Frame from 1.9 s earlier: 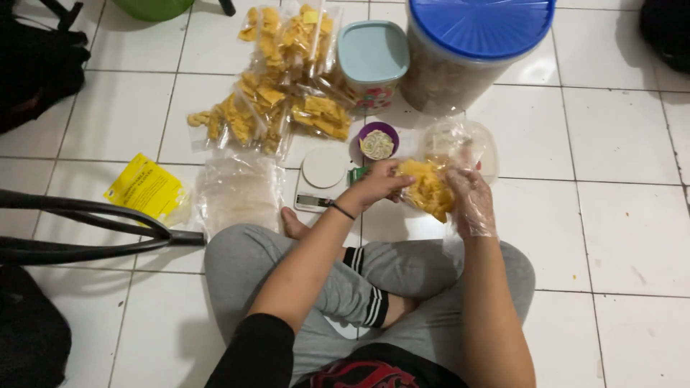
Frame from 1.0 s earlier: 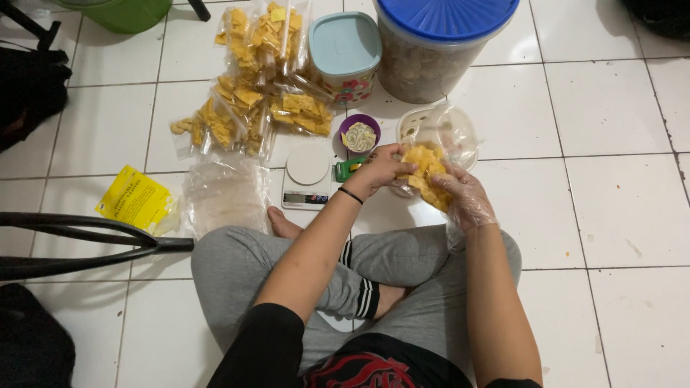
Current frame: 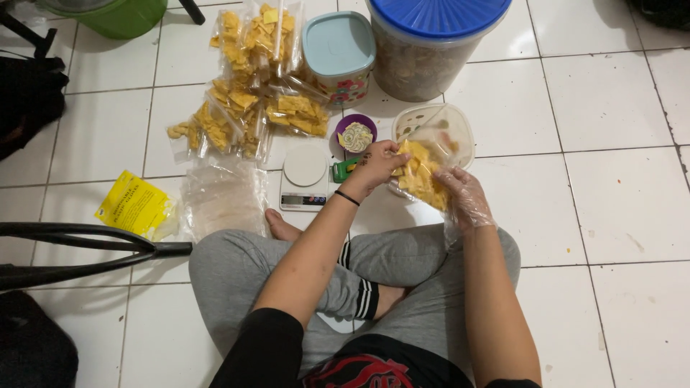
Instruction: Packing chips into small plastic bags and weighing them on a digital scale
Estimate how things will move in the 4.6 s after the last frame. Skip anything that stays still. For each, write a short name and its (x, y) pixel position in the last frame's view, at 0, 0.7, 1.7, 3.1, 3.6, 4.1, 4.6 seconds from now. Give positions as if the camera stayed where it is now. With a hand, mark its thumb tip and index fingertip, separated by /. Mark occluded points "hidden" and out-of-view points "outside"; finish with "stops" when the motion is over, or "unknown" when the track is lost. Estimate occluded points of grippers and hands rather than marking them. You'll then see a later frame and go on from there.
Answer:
clear plastic bag of yellow chips: (425, 168) (419, 174) (323, 177) (301, 167) stops
left hand: (408, 154)/(401, 151) (407, 157)/(406, 158) (298, 165)/(307, 162) (289, 198)/(285, 189) (292, 209)/(288, 205) (285, 187)/(285, 192) (286, 182)/(281, 177)
right hand: (436, 174)/(440, 171) (432, 170)/(436, 170) (334, 168)/(339, 162) (343, 190)/(341, 181) (335, 197)/(331, 184) (330, 177)/(340, 159) (321, 161)/(336, 154)

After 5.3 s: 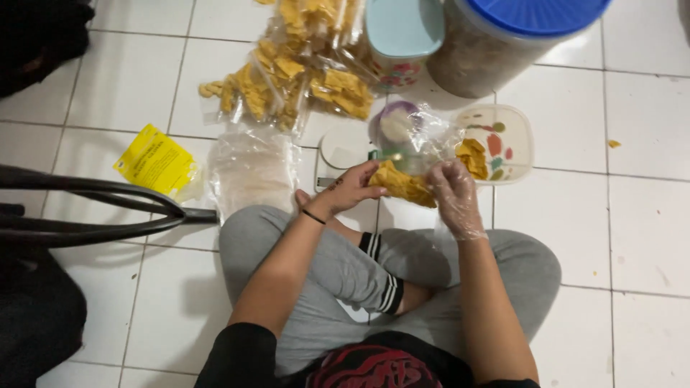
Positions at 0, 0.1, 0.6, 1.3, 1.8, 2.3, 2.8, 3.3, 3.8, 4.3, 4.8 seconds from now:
clear plastic bag of yellow chips: (411, 168) (430, 173) (473, 186) (482, 181) (484, 184) (489, 171) (496, 179) (491, 180) (481, 184) (481, 183) (493, 182)
left hand: (387, 192)/(392, 168) (402, 189)/(408, 177) (453, 175)/(448, 166) (460, 171)/(464, 160) (479, 168)/(467, 171) (497, 168)/(470, 165) (479, 175)/(481, 166) (483, 161)/(480, 162) (485, 162)/(473, 171) (485, 163)/(471, 168) (484, 156)/(487, 149)
right hand: (432, 168)/(430, 174) (443, 171)/(456, 173) (475, 194)/(480, 186) (477, 197)/(494, 181) (493, 182)/(489, 189) (473, 191)/(476, 188) (507, 178)/(497, 182) (492, 180)/(494, 182) (506, 173)/(502, 179) (507, 173)/(507, 179) (506, 170)/(510, 169)

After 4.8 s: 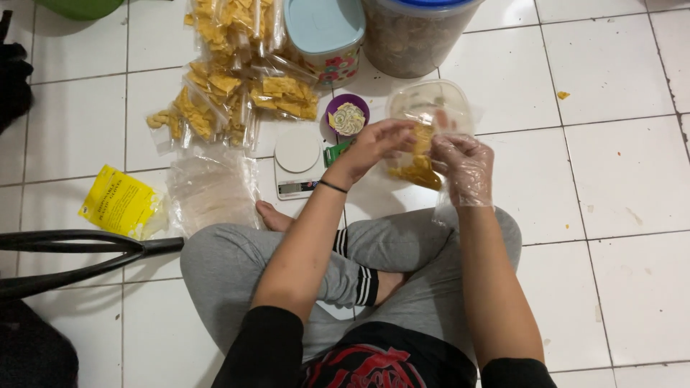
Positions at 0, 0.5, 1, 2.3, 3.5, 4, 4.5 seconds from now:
clear plastic bag of yellow chips: (420, 154) (373, 158) (348, 172) (283, 155) (286, 153) stops
left hand: (408, 131)/(414, 124) (354, 157)/(368, 147) (338, 164)/(346, 160) (241, 140)/(242, 140) (266, 142)/(268, 143) (266, 142)/(267, 144) (282, 142)/(254, 135)
right hand: (434, 140)/(439, 139) (370, 146)/(376, 144) (351, 173)/(355, 175) (321, 141)/(323, 137) (322, 178)/(326, 167) (304, 143)/(317, 137) (292, 145)/(293, 144)

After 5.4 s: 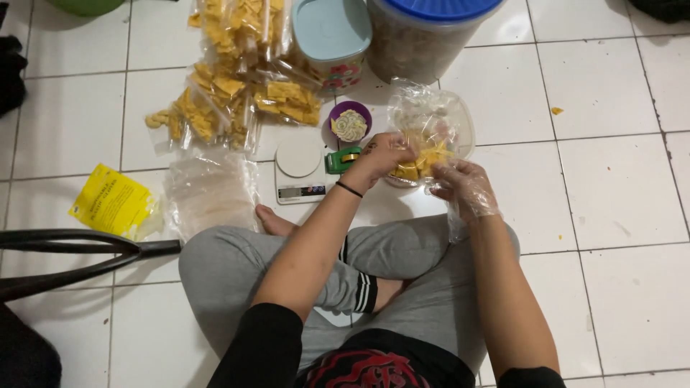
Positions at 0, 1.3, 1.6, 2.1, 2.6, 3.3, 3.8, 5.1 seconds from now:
clear plastic bag of yellow chips: (420, 149) (429, 155) (428, 163) (428, 159) (422, 157) (422, 157) (424, 152) (296, 154)
left hand: (417, 155)/(412, 151) (418, 160)/(417, 153) (421, 172)/(424, 162) (417, 168)/(419, 157) (410, 157)/(411, 150) (411, 163)/(415, 144) (412, 143)/(418, 140) (265, 155)/(267, 157)
right hand: (436, 165)/(441, 167) (465, 143)/(462, 151) (447, 157)/(451, 155) (478, 131)/(454, 144) (444, 161)/(447, 160) (431, 176)/(438, 160) (442, 166)/(451, 157) (332, 133)/(340, 116)

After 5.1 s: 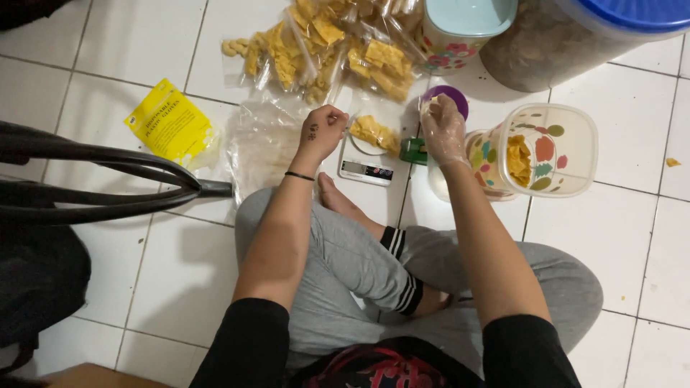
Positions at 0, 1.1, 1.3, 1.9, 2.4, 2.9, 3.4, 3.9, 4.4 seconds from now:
clear plastic bag of yellow chips: (378, 126) (381, 126) (380, 126) (381, 126) (380, 131) (408, 166) (398, 158) (378, 128) (375, 128)
left hand: (345, 118)/(345, 120) (358, 134)/(357, 135) (360, 134)/(357, 134) (362, 134)/(360, 135) (371, 119)/(344, 108) (397, 153)/(400, 151) (376, 127)/(381, 128) (349, 100)/(353, 102) (352, 103)/(359, 106)
right hand: (427, 114)/(440, 97) (420, 174)/(418, 170) (420, 175)/(418, 171) (400, 130)/(408, 126) (394, 134)/(387, 122) (434, 173)/(437, 158) (455, 159)/(452, 156) (441, 126)/(442, 118) (438, 117)/(435, 111)

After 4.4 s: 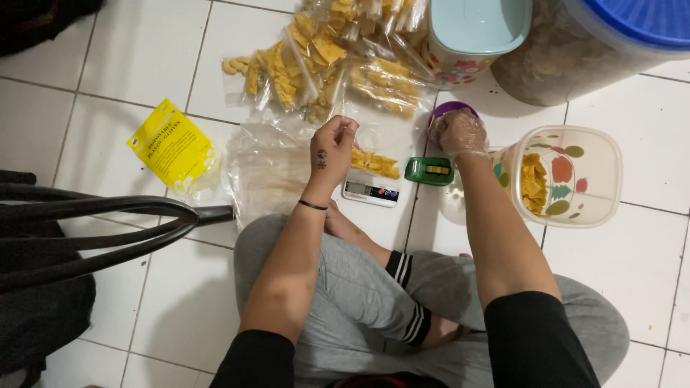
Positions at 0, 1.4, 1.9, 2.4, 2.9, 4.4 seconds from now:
clear plastic bag of yellow chips: (378, 153) (379, 155) (388, 167) (408, 213) (424, 217) (425, 221)
left hand: (354, 127)/(361, 130) (358, 129)/(364, 132) (373, 141)/(378, 145) (400, 198)/(401, 202) (422, 190)/(402, 204) (424, 207)/(420, 220)
right hand: (446, 133)/(443, 126) (447, 125)/(448, 119) (469, 132)/(472, 123) (457, 214)/(454, 203) (424, 210)/(427, 214) (428, 216)/(430, 213)

